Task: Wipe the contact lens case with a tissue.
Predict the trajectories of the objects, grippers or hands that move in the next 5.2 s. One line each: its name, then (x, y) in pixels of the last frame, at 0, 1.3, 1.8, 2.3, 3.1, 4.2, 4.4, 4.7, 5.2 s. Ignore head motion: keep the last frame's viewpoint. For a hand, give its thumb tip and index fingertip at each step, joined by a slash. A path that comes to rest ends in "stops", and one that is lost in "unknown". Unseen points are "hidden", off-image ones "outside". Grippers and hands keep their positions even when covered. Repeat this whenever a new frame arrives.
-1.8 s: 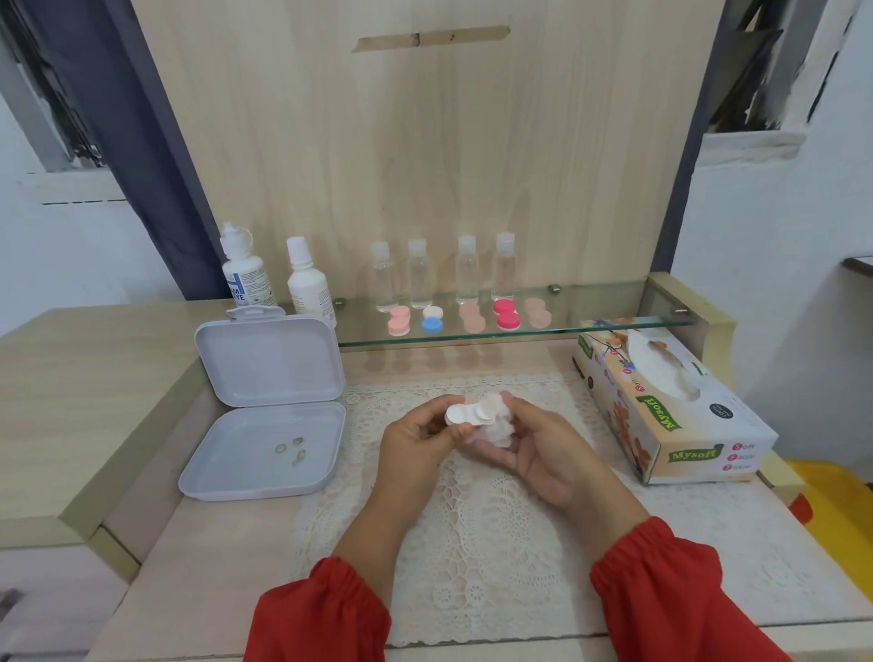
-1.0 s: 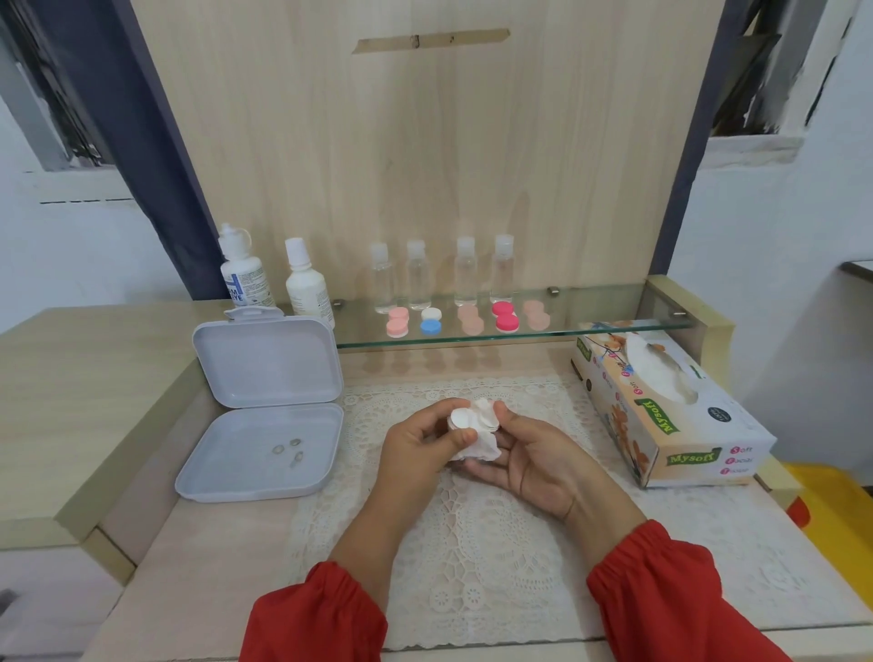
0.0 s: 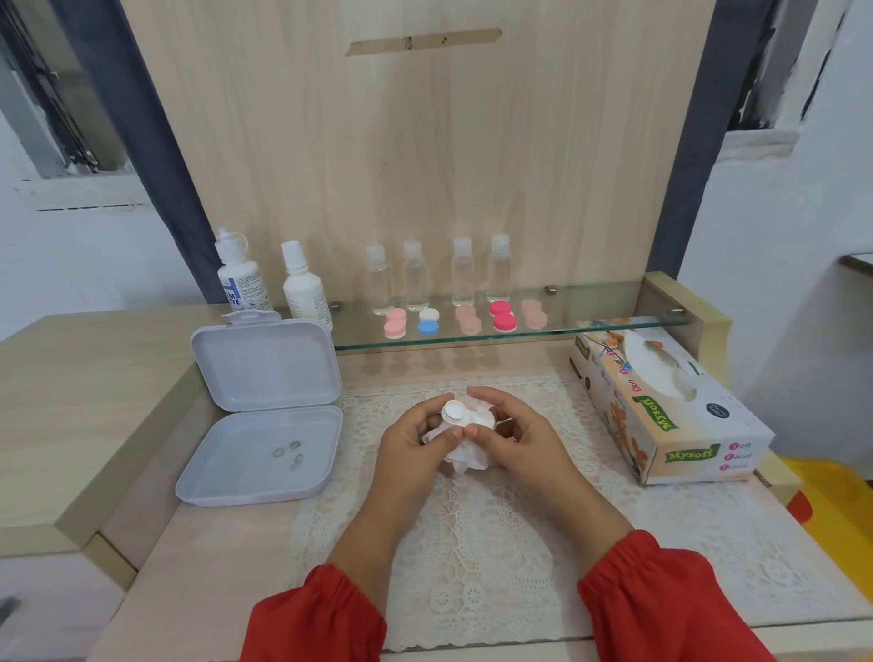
white contact lens case: (464, 415) (487, 414) (480, 415) (469, 425) (471, 437) stops
white tissue: (471, 444) (468, 417) (455, 412) (443, 421) (428, 419) (87, 582) outside outside outside
left hand: (458, 430)/(455, 396) (470, 432)/(472, 407) (462, 424)/(462, 417) (442, 413)/(445, 404) (407, 431)/(424, 410) (94, 577)/(120, 556) outside outside outside
right hand: (464, 428)/(464, 392) (479, 425)/(489, 405) (475, 427)/(484, 407) (462, 445)/(474, 418) (466, 438)/(482, 414) (123, 537)/(99, 554) outside outside outside

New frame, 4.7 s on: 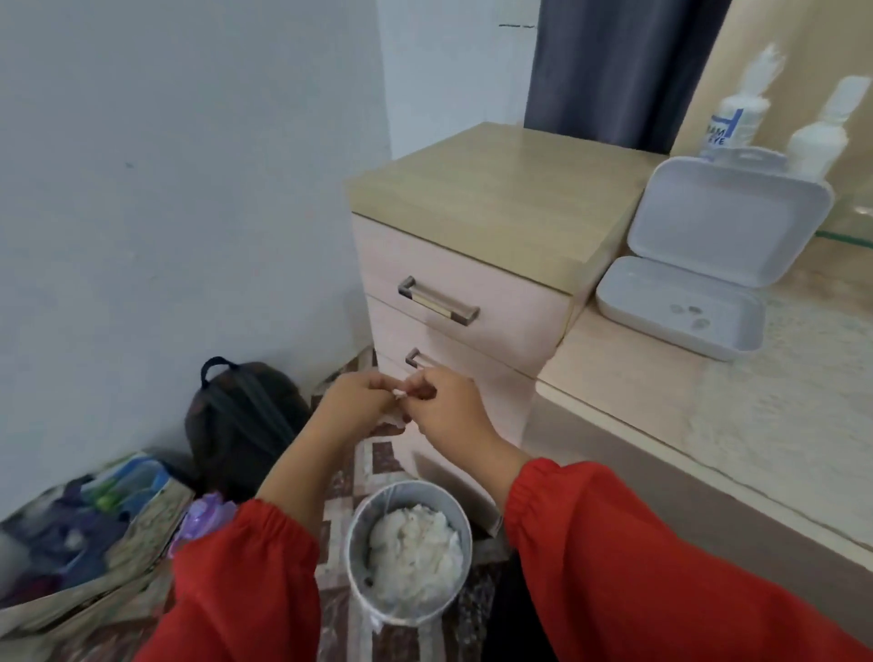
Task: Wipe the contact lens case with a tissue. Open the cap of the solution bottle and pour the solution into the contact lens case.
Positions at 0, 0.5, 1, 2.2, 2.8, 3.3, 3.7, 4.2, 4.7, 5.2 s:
white tissue: (400, 393) (391, 537) hidden hidden hidden hidden hidden hidden hidden hidden
white solution bottle: (814, 150) (814, 150) (814, 150) (814, 150) (822, 142) outside outside outside outside (853, 299)
white bottle cap: (847, 96) (847, 96) (847, 96) (847, 96) (836, 96) outside outside outside outside outside
left hand: (398, 409)/(413, 401) (385, 484)/(386, 471) (413, 404)/(430, 405) outside/(865, 170) (861, 151)/(795, 139) outside outside outside outside (828, 280)/(845, 292)
right hand: (398, 398)/(400, 395) (426, 474)/(418, 468) (427, 405)/(419, 401) outside outside outside outside outside outside outside

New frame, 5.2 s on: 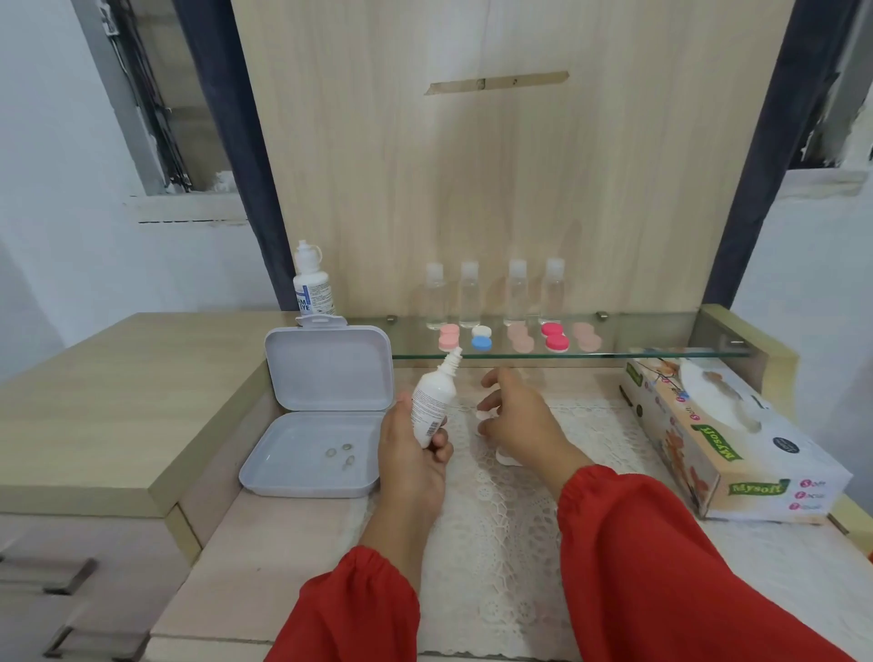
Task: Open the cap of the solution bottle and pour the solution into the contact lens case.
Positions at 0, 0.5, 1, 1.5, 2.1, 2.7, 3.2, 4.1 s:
white contact lens case: (507, 457) (507, 457) (523, 452) (534, 438) (528, 443) stops
white solution bottle: (432, 403) (440, 403) (439, 388) (450, 402) (440, 409) stops
white bottle cap: (492, 402) (481, 426) (481, 426) (481, 426) (481, 426) hidden hidden hidden
left hand: (410, 396)/(428, 398) (418, 393)/(424, 397) (429, 388)/(429, 392) (449, 392)/(452, 397) (443, 391)/(438, 394) (452, 394)/(438, 393) stops
right hand: (486, 428)/(482, 389) (510, 405)/(518, 392) (514, 463)/(526, 447) (527, 446)/(530, 431) (518, 450)/(522, 438) stops

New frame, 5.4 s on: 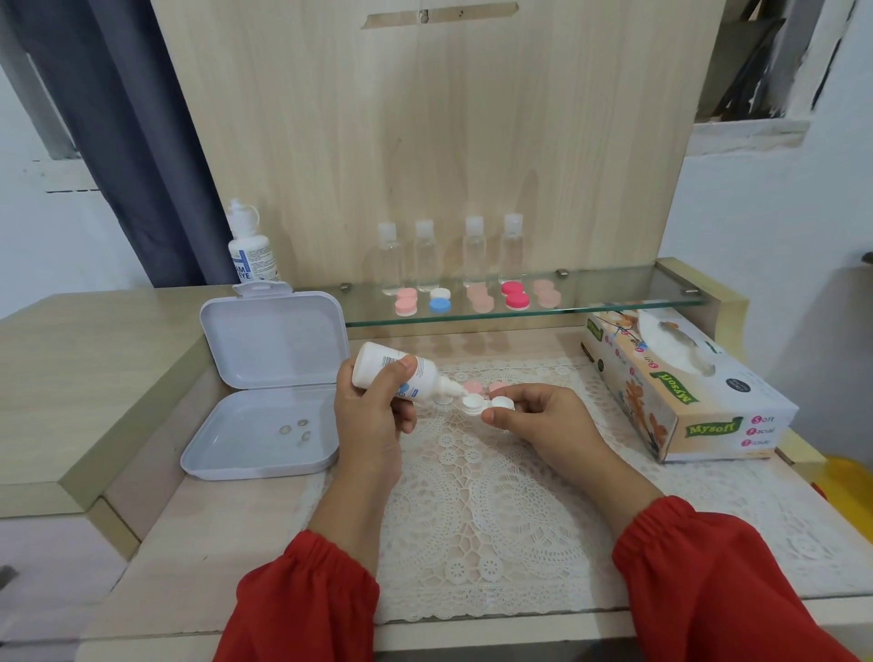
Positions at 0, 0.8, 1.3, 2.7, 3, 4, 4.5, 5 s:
white contact lens case: (487, 404) (488, 404) (487, 407) (488, 408) (488, 408) (486, 427) stops
white solution bottle: (398, 374) (398, 374) (430, 377) (431, 377) (431, 377) (388, 367) stops
white bottle cap: (443, 391) (443, 391) (443, 391) (443, 391) (443, 391) (443, 391) (444, 376) (481, 338)
left hand: (410, 361)/(391, 360) (408, 360)/(390, 359) (439, 364)/(424, 364) (445, 369)/(429, 364) (442, 367)/(426, 364) (376, 352)/(397, 359) (376, 353)/(394, 359) (386, 352)/(400, 358)
right hand: (481, 414)/(485, 400) (481, 413)/(486, 400) (479, 417)/(484, 398) (479, 420)/(483, 400) (479, 419)/(483, 399) (477, 434)/(484, 408) (446, 370)/(444, 352) (492, 338)/(486, 328)

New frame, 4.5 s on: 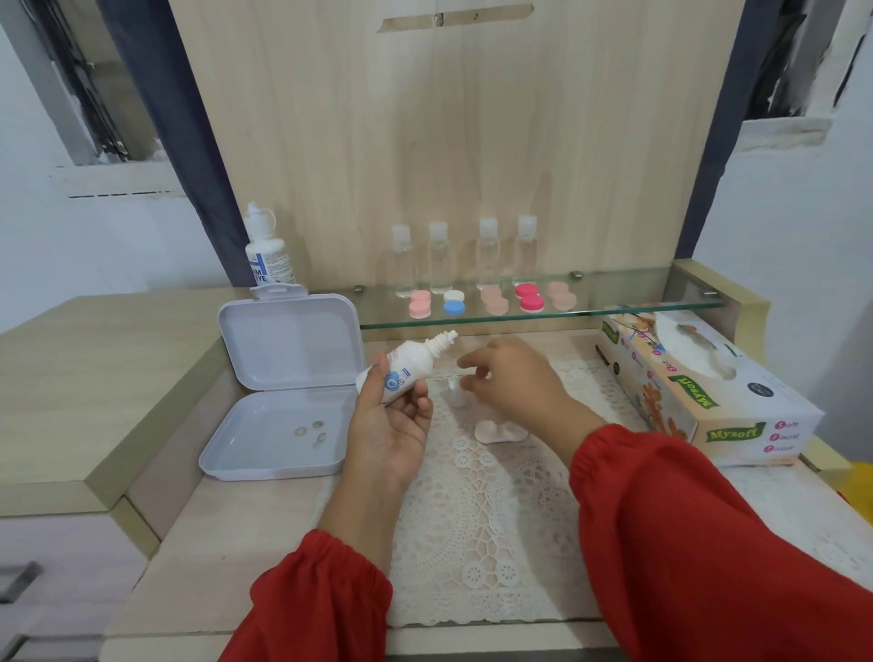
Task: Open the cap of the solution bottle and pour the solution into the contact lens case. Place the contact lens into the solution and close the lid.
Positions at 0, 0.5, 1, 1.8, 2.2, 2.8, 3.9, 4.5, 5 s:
white solution bottle: (401, 370) (408, 370) (423, 376) (428, 379) (430, 376) (461, 380) (419, 363) (420, 376) (420, 376)
white bottle cap: (458, 378) (498, 341) (485, 358) (486, 361) (490, 362) (517, 361) (415, 332) stops
pink lens case lid: (485, 391) (485, 391) (485, 391) (485, 391) (485, 391) (485, 391) (485, 391) (483, 408) (482, 421)
left hand: (391, 355)/(409, 361) (401, 354)/(415, 360) (425, 357)/(432, 363) (425, 355)/(442, 370) (427, 357)/(433, 367) (475, 388)/(452, 361) (442, 393)/(449, 392) (466, 410)/(487, 388) (482, 413)/(487, 405)
right hand: (460, 372)/(457, 354) (507, 341)/(500, 331) (495, 365)/(485, 343) (500, 365)/(480, 350) (513, 350)/(494, 348) (537, 338)/(540, 380) (502, 447)/(509, 417) (506, 441)/(512, 425) (505, 443)/(509, 425)

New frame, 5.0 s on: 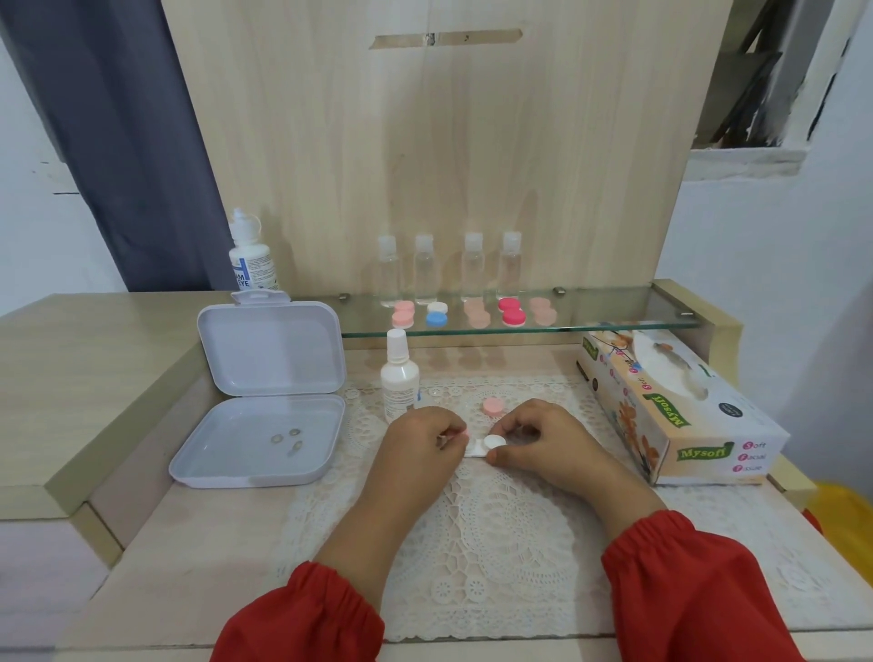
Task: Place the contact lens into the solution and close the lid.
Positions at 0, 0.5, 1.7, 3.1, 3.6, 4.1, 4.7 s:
left hand: (460, 426)/(466, 417) (478, 436)/(478, 435) (469, 441)/(481, 419) (490, 449)/(460, 438) (487, 445)/(466, 433) (470, 443)/(479, 426) (479, 446)/(476, 428)

